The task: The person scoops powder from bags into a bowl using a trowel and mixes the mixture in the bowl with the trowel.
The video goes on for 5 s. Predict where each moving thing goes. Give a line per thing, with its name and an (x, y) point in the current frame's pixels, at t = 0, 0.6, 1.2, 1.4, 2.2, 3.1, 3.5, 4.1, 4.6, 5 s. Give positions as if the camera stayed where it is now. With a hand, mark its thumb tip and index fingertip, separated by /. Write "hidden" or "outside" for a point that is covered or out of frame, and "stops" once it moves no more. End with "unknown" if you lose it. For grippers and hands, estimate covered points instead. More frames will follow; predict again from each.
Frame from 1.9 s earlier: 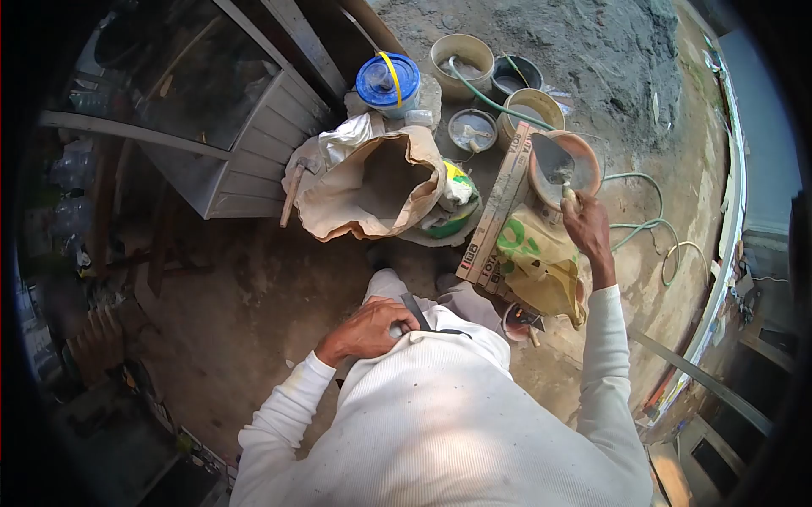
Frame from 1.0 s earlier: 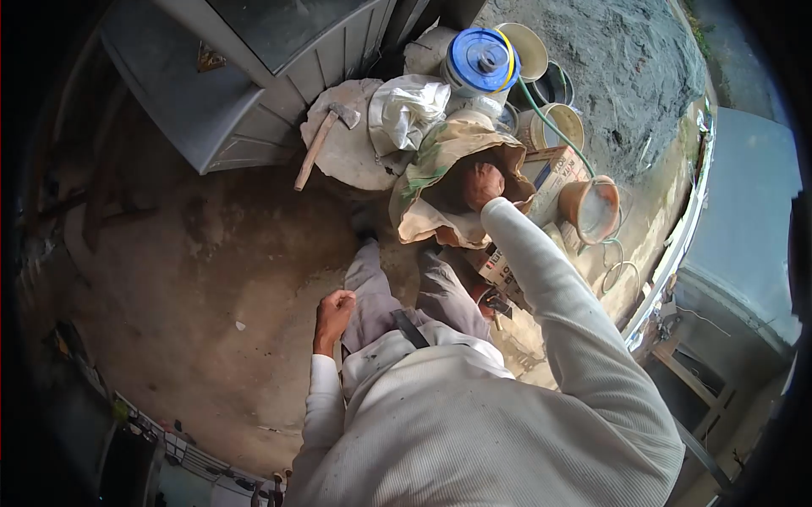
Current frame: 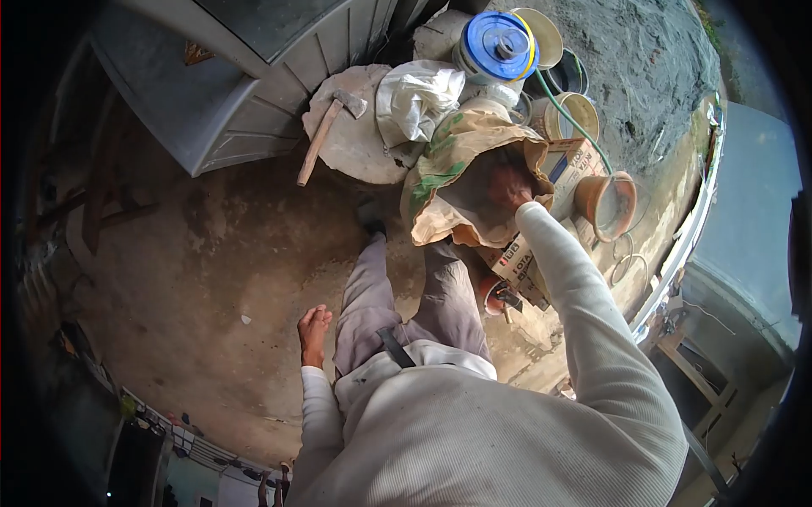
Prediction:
metal trowel with pale handle: hidden (461, 189) (448, 189) (458, 184) (563, 199) (635, 229) (632, 225) (629, 222) (636, 225) (650, 231)
left hand: (321, 307)/(325, 307) (318, 306)/(321, 305) (319, 316)/(322, 315) (319, 309)/(322, 308) (343, 294)/(344, 291) (415, 302)/(413, 299) (414, 312)/(409, 307) (451, 345)/(439, 333) (568, 339)/(554, 329) (480, 305)/(464, 297)
right hand: (490, 190)/(493, 183) (475, 200)/(482, 197) (475, 200)/(478, 194) (490, 197)/(492, 193) (597, 223)/(589, 221) (641, 247)/(636, 258) (637, 240)/(631, 252) (635, 239)/(631, 247) (642, 246)/(642, 244) (648, 256)/(645, 251)

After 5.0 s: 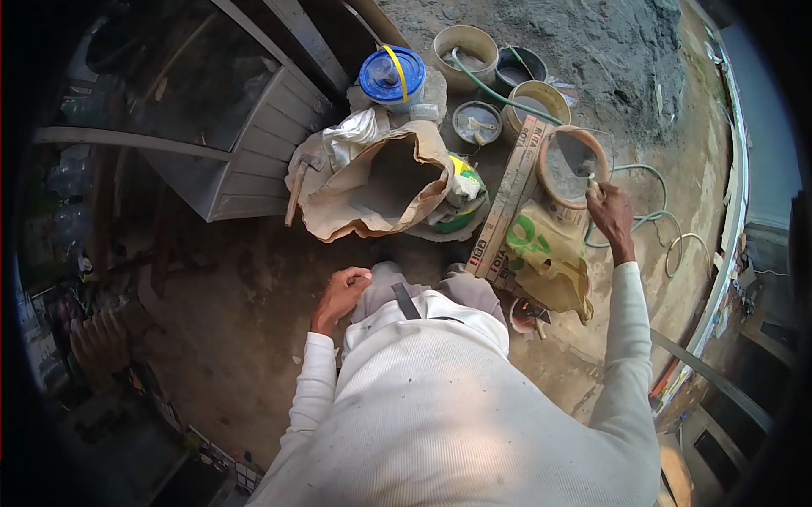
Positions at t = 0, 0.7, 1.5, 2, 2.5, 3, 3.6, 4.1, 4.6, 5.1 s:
metal trowel with pale handle: (581, 162) (394, 186) (394, 182) (388, 179) (382, 175) (377, 172) (393, 182) (565, 180) (592, 178) (591, 175)
brown paper cement bag: (381, 184) (398, 182) (401, 180) (405, 180) (406, 177) (397, 179) (395, 185) (389, 183) stops
left hand: (370, 277)/(367, 276) (335, 204)/(333, 204) (347, 200)/(347, 201) (346, 208)/(342, 194) (346, 211)/(346, 200) (339, 211)/(337, 208) (326, 233)/(317, 232) (352, 309)/(351, 311) (361, 320)/(361, 319) (371, 327)/(371, 325)
right hand: (590, 191)/(594, 190) (406, 210)/(420, 216) (399, 199)/(410, 199) (405, 195)/(413, 212) (395, 176)/(400, 189) (389, 185)/(397, 200) (423, 206)/(429, 227) (583, 209)/(583, 228) (601, 199)/(597, 213) (599, 194)/(599, 206)

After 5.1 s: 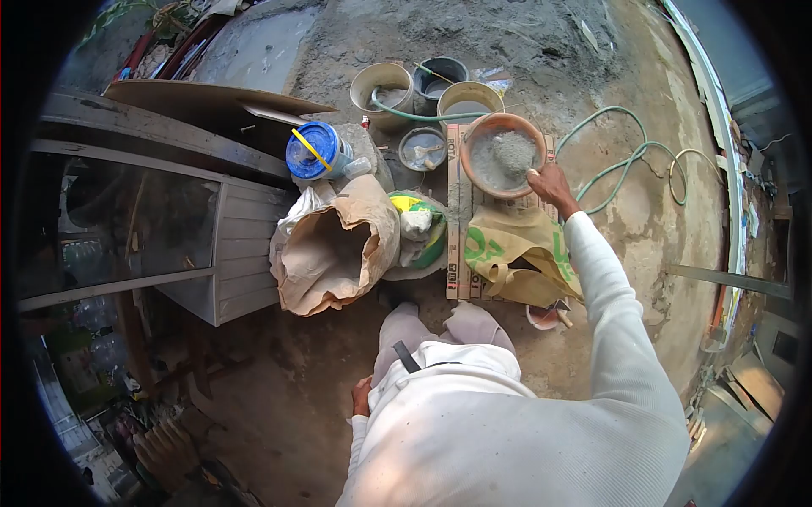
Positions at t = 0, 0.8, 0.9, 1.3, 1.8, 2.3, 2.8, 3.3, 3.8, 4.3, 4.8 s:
metal trowel with pale handle: (516, 156) (395, 201) (358, 232) (382, 266) (338, 254) hidden hidden hidden (319, 246) (318, 260) (387, 219)
brown paper cement bag: (339, 247) (339, 247) (340, 249) (352, 240) (355, 242) (344, 243) stops
left hand: (371, 377)/(372, 375) (305, 302)/(319, 320) (301, 293)/(309, 309) (325, 280)/(331, 297) (328, 285)/(339, 306) (316, 290)/(324, 317) (311, 290)/(321, 312) (313, 290)/(320, 314) (313, 291)/(321, 309) (305, 327)/(307, 346) (342, 338)/(349, 350)
right hand: (533, 171)/(541, 182) (423, 233)/(432, 221) (387, 261)/(396, 249) (399, 299)/(411, 288) (345, 267)/(357, 260) (362, 248)/(374, 257) (357, 242)/(366, 254) (343, 234)/(351, 248) (330, 258)/(341, 271) (337, 273)/(352, 288) (420, 238)/(435, 260)

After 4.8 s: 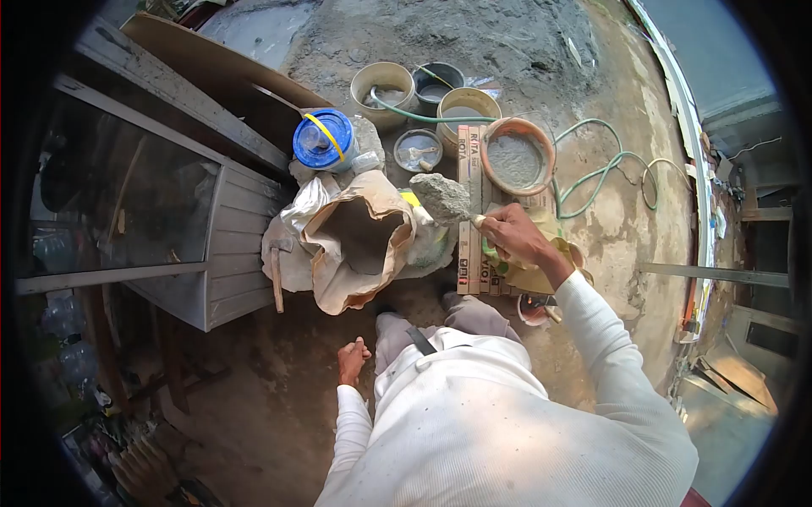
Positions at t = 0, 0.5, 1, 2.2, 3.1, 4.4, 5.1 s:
metal trowel with pale handle: (448, 202) (538, 164) (544, 160) (477, 172) hidden hidden hidden
left hand: (360, 338)/(366, 350) (385, 363)/(389, 373) (388, 360)/(391, 369) (337, 308)/(308, 308) (302, 286)/(302, 287) (341, 400)/(349, 403) (341, 401)/(349, 405)
right hand: (482, 220)/(495, 242) (554, 183)/(554, 198) (554, 178)/(554, 193) (503, 199)/(507, 202) (395, 260)/(386, 243) (369, 230)/(376, 229) (365, 228)/(367, 230)

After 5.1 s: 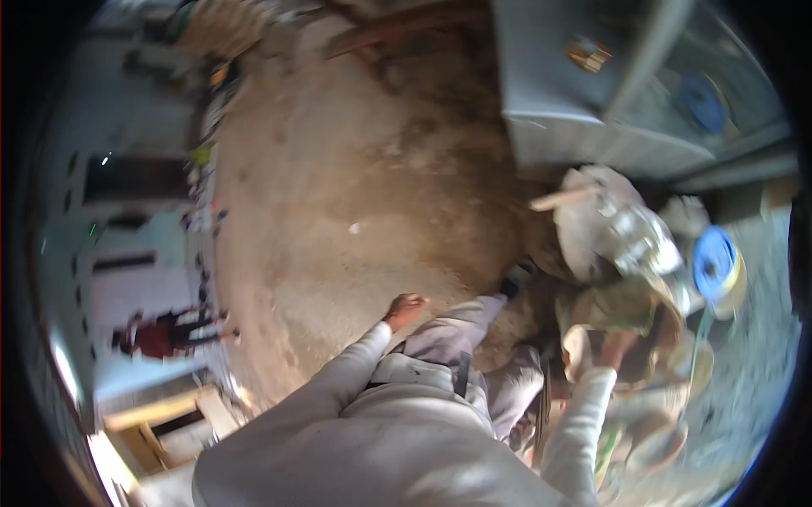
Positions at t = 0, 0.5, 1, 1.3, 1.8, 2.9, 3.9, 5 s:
metal trowel with pale handle: hidden (647, 336) (650, 382) (654, 447) (648, 486) (657, 472) (653, 489) (613, 419)
left hand: (428, 300)/(422, 306) (456, 288)/(452, 293) (476, 288)/(471, 285) (484, 310)/(479, 306) (490, 350)/(485, 346) (472, 371)/(465, 366) (476, 369)/(470, 360) (602, 338)/(602, 324)
right hand: (631, 320)/(625, 316) (634, 354)/(614, 358) (628, 412)/(609, 418) (632, 469)/(613, 471) (633, 496)/(621, 498) (650, 481)/(640, 483) (646, 494)/(646, 493) (597, 429)/(598, 425)

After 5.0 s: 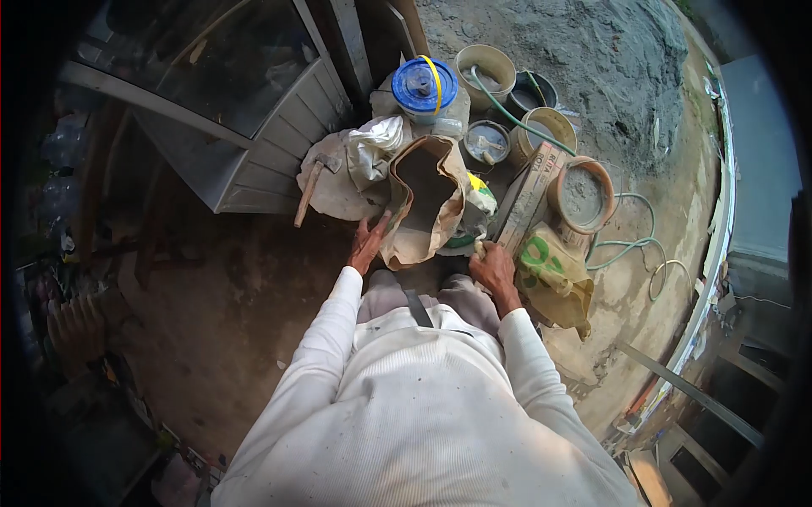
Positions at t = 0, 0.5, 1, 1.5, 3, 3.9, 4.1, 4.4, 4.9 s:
metal trowel with pale handle: (480, 236) (448, 233) (501, 257) (514, 278) (478, 284) (487, 254) (474, 240) (472, 230) (467, 215)
brown paper cement bag: (422, 200) (425, 195) (438, 192) (454, 163) (357, 128) stops
left hand: (385, 223)/(385, 217) (411, 217)/(418, 229) (426, 220)/(429, 224) (436, 175)/(441, 176) (399, 239)/(398, 246) (465, 197)/(457, 190) (464, 182)/(458, 175) (463, 186)/(459, 179) (459, 196)/(450, 180)
right hand: (477, 255)/(482, 252) (447, 250)/(453, 248) (495, 291)/(498, 287) (504, 310)/(508, 306) (470, 312)/(475, 311) (478, 280)/(482, 280) (468, 258)/(473, 257) (469, 226)/(470, 225) (476, 237)/(476, 239)

